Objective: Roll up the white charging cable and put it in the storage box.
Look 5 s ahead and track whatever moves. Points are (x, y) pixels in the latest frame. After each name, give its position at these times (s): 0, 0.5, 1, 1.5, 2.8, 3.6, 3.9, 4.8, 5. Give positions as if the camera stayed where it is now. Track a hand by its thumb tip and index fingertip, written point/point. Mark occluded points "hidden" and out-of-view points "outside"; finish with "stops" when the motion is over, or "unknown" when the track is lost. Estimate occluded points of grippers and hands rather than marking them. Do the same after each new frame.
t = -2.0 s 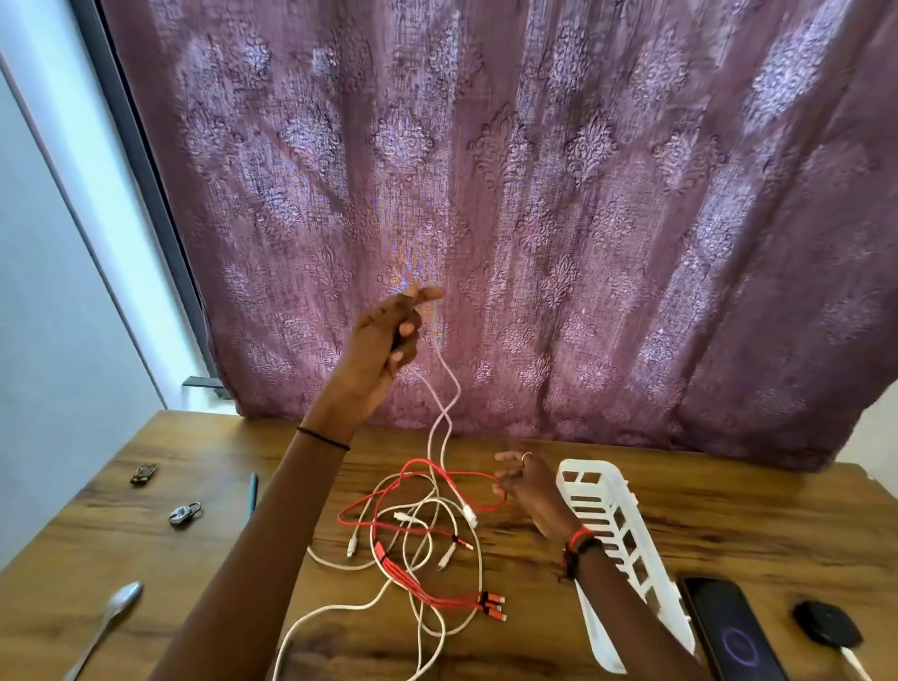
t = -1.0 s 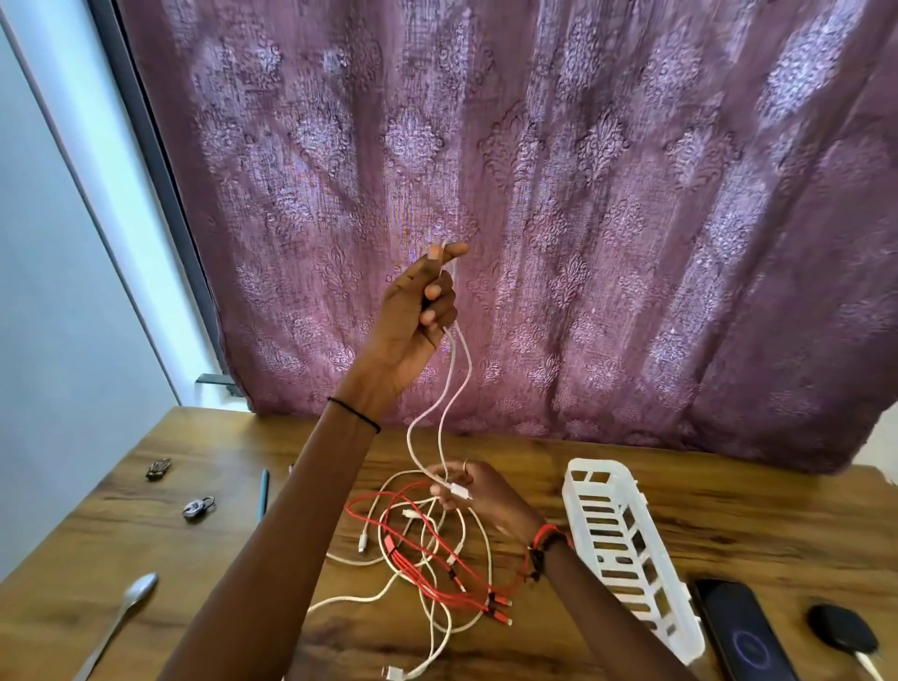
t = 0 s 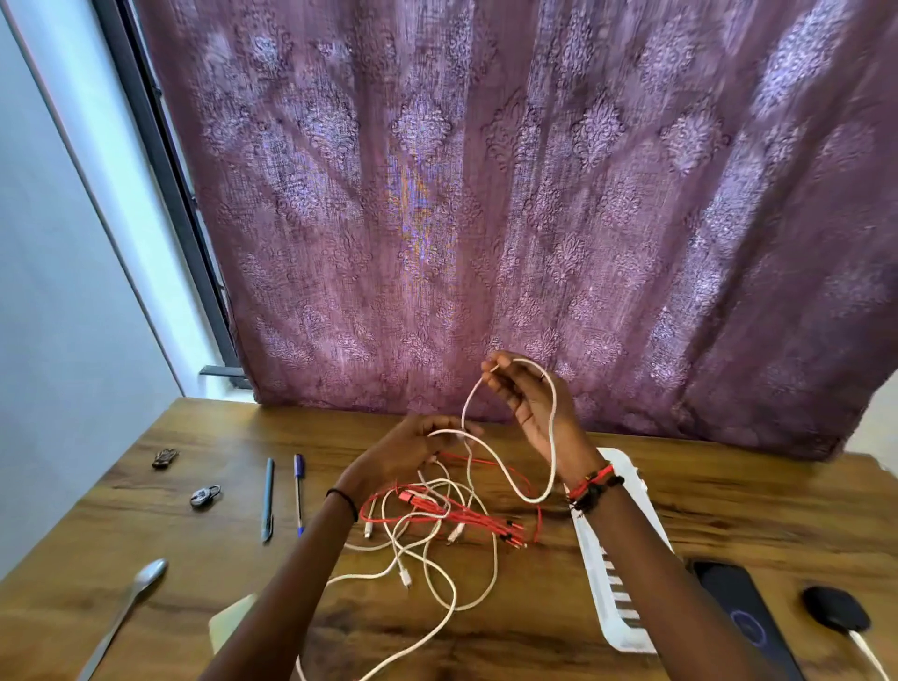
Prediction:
white charging cable: (540, 386) (495, 381) (481, 390) (477, 419) (512, 414) (496, 349) (478, 346) (496, 359) (502, 355)
red multi-head charging cable: (456, 510) (450, 492) (448, 536) stops
left hand: (462, 434)/(479, 433) (450, 406)/(462, 402) (451, 395)/(460, 390) (457, 397)/(447, 408) (461, 375)/(482, 378) (481, 358)/(507, 358) (458, 326)/(476, 309) (486, 355)/(501, 352) (489, 352)/(513, 369)
right hand: (500, 363)/(493, 357) (466, 515)/(468, 497) (486, 521)/(478, 504) (500, 411)/(482, 383) (495, 355)/(488, 346) (505, 342)/(495, 358) (488, 370)/(497, 375) (510, 355)/(499, 345) (524, 344)/(510, 340)

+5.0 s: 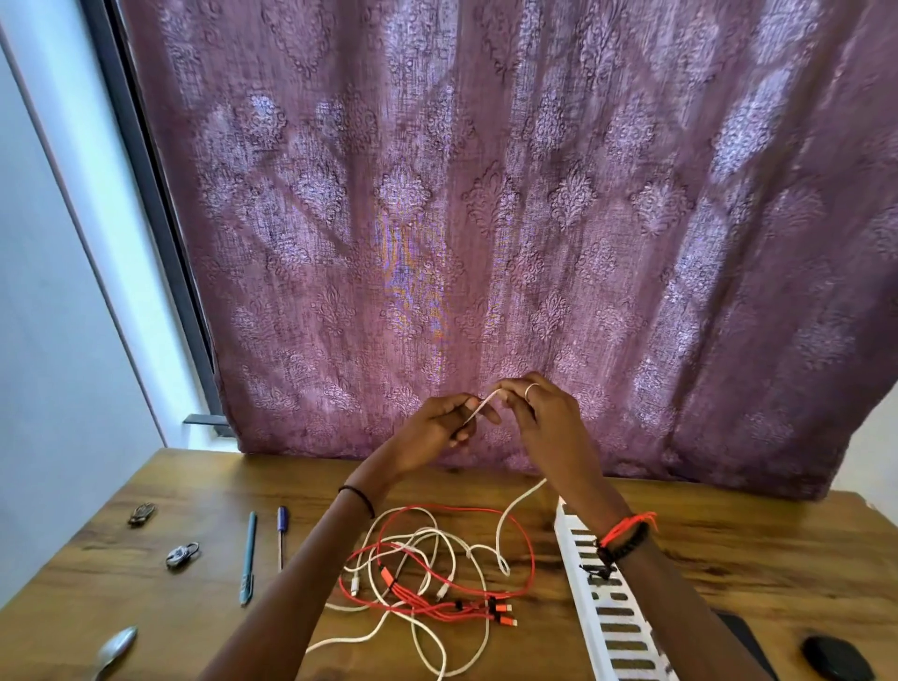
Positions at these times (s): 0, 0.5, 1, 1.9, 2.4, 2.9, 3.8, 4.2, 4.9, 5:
white charging cable: (485, 403) (479, 405) (447, 381) (464, 396) (477, 385) (466, 351) (491, 371) (497, 356) (477, 370) (483, 373)
left hand: (473, 400)/(497, 417) (458, 381)/(480, 389) (428, 342)/(443, 321) (462, 383)/(484, 399) (461, 361)/(481, 368) (447, 328)/(470, 315) (484, 363)/(506, 370) (481, 332)/(514, 334) (477, 337)/(493, 324) (484, 343)/(506, 337)
right hand: (506, 392)/(494, 388) (491, 387)/(479, 378) (469, 420)/(460, 410) (487, 381)/(484, 373) (490, 360)/(483, 347) (478, 386)/(461, 389) (521, 350)/(513, 351) (517, 334)/(505, 334) (476, 408)/(470, 416) (478, 415)/(470, 428)

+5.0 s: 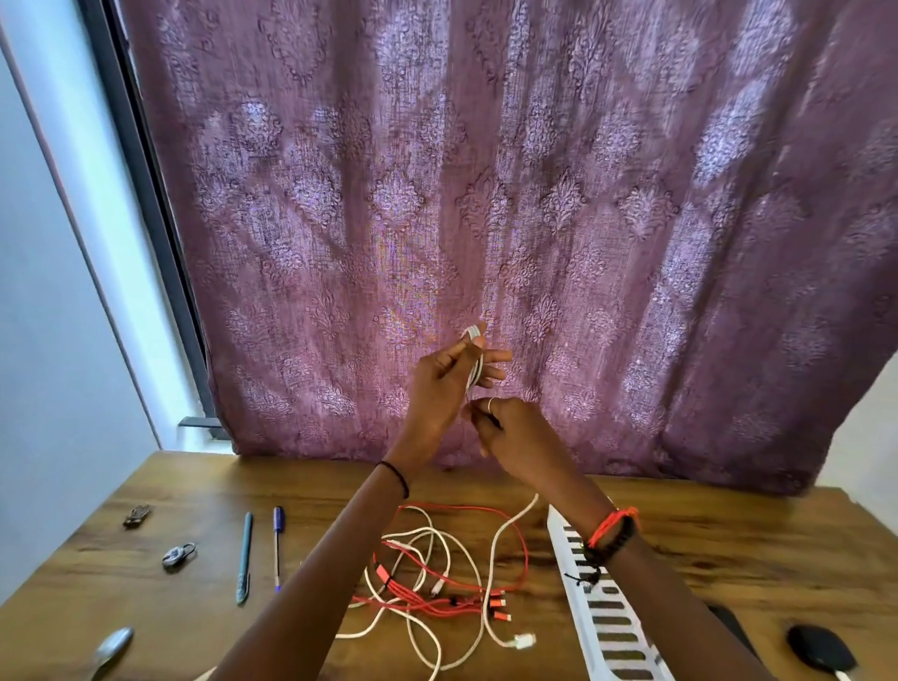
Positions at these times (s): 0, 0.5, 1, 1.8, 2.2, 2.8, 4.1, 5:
white charging cable: (476, 371) (500, 387) (523, 430) (523, 454) (511, 444) (510, 429) (553, 464) (540, 474)
left hand: (476, 341)/(497, 335) (504, 393)/(506, 407) (509, 434)/(527, 435) (507, 432)/(531, 425) (494, 423)/(517, 415) (521, 438)/(528, 457) (548, 447)/(573, 456) (531, 448)/(547, 458)
right hand: (471, 411)/(463, 424) (526, 405)/(515, 411) (540, 417)/(537, 411) (550, 457)/(536, 450) (544, 483)/(533, 480) (561, 483)/(540, 480) (557, 459)/(547, 428) (555, 479)/(545, 430)

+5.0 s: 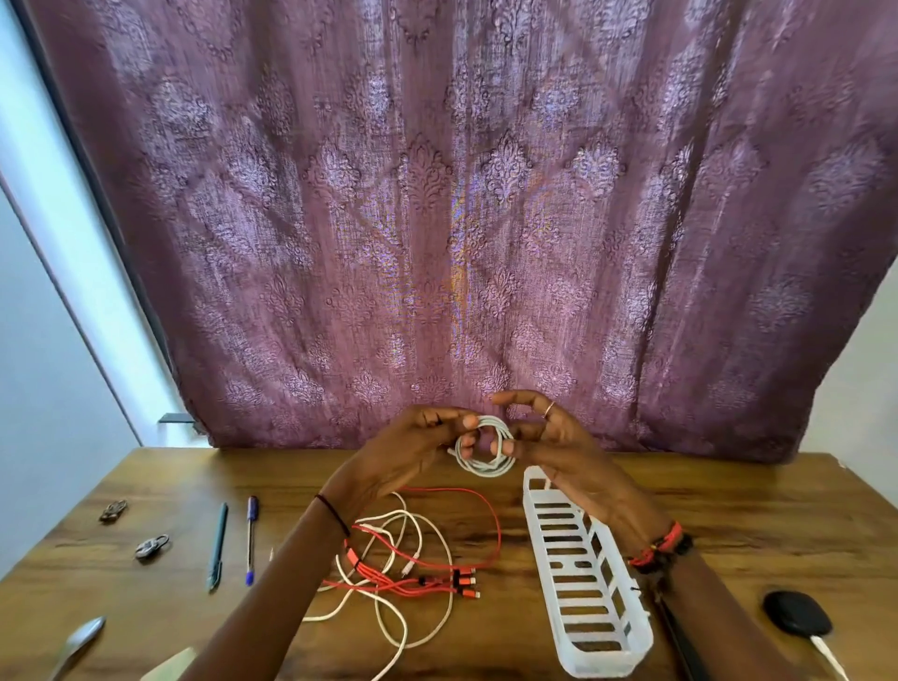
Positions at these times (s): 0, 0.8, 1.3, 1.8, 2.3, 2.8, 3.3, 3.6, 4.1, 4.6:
white charging cable: (484, 447) (481, 437) (491, 436) (502, 445) (488, 448) (481, 438) (487, 437) (490, 452) (491, 450) (481, 461)
left hand: (475, 420)/(492, 430) (466, 420)/(482, 416) (471, 423)/(485, 423) (489, 433)/(509, 437) (475, 439)/(490, 439) (465, 432)/(478, 433) (477, 439)/(489, 441) (482, 448)/(491, 441) (476, 445)/(487, 434) (470, 459)/(476, 438)
right hand: (496, 450)/(490, 402) (526, 445)/(495, 423) (522, 437)/(520, 441) (511, 437)/(506, 447) (498, 443)/(495, 433) (502, 456)/(503, 430) (481, 459)/(496, 424) (506, 450)/(508, 431) (529, 436)/(524, 432) (491, 469)/(504, 455)

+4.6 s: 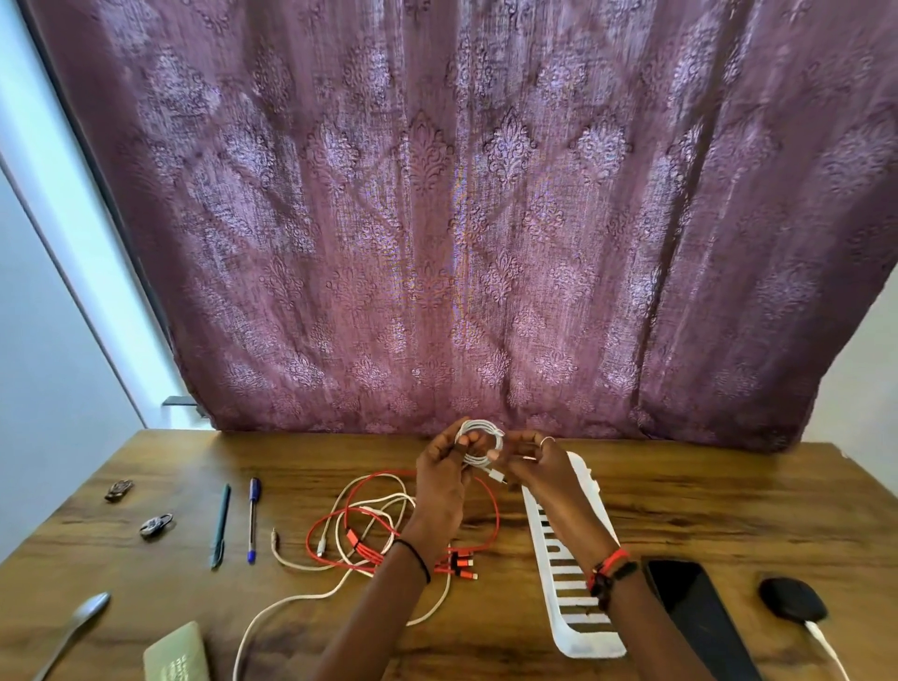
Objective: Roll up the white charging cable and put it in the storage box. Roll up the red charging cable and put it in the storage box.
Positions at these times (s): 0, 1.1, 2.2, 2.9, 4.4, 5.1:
white charging cable: (480, 445) (522, 464) (552, 471) (553, 472) (505, 484) (505, 484)
red multi-head charging cable: (373, 549) (373, 549) (373, 549) (373, 549) (391, 471) (398, 453)
left hand: (469, 443)/(475, 422) (515, 473)/(521, 478) (539, 502)/(531, 496) (541, 501)/(535, 498) (367, 487)/(374, 480) (358, 489)/(360, 498)
right hand: (489, 453)/(502, 440) (533, 471)/(546, 456) (569, 489)/(565, 486) (575, 474)/(569, 470) (440, 448)/(433, 442) (463, 430)/(455, 420)

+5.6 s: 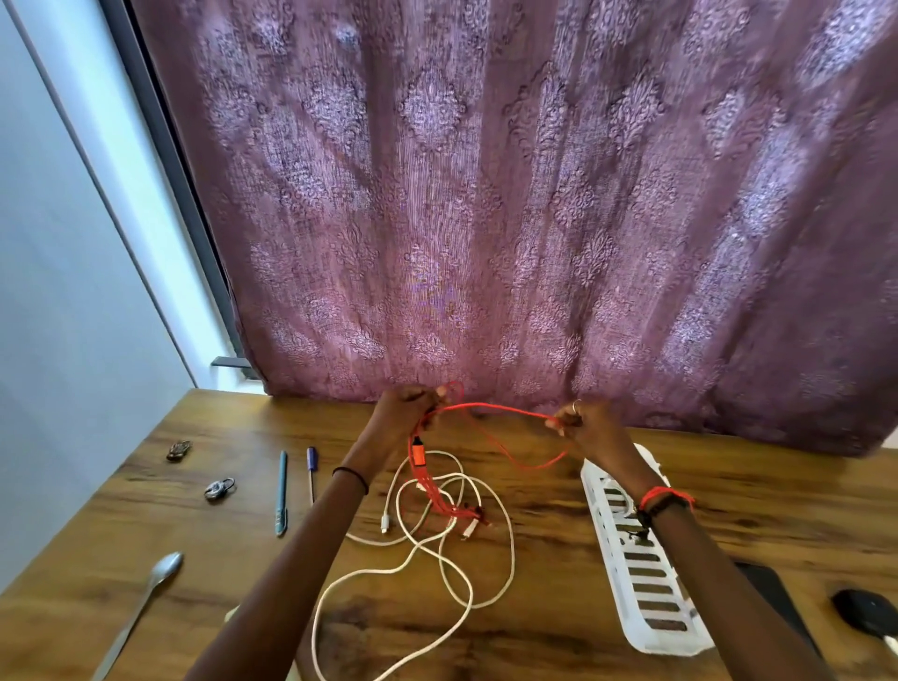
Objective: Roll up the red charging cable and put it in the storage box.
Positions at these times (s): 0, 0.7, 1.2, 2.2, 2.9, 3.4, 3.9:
red multi-head charging cable: (463, 410) (476, 388) (481, 363) (501, 339) (517, 330) (502, 351) (525, 326)
left hand: (438, 392)/(443, 404) (476, 367)/(475, 381) (472, 379)/(472, 395) (494, 348)/(517, 359) (513, 363)/(533, 354) (479, 311)/(500, 299) (534, 332)/(548, 320)
right hand: (553, 429)/(552, 429) (500, 362)/(488, 355) (528, 339)/(514, 334) (530, 326)/(523, 311) (543, 331)/(530, 337) (528, 409)/(520, 410) (548, 382)/(540, 371)

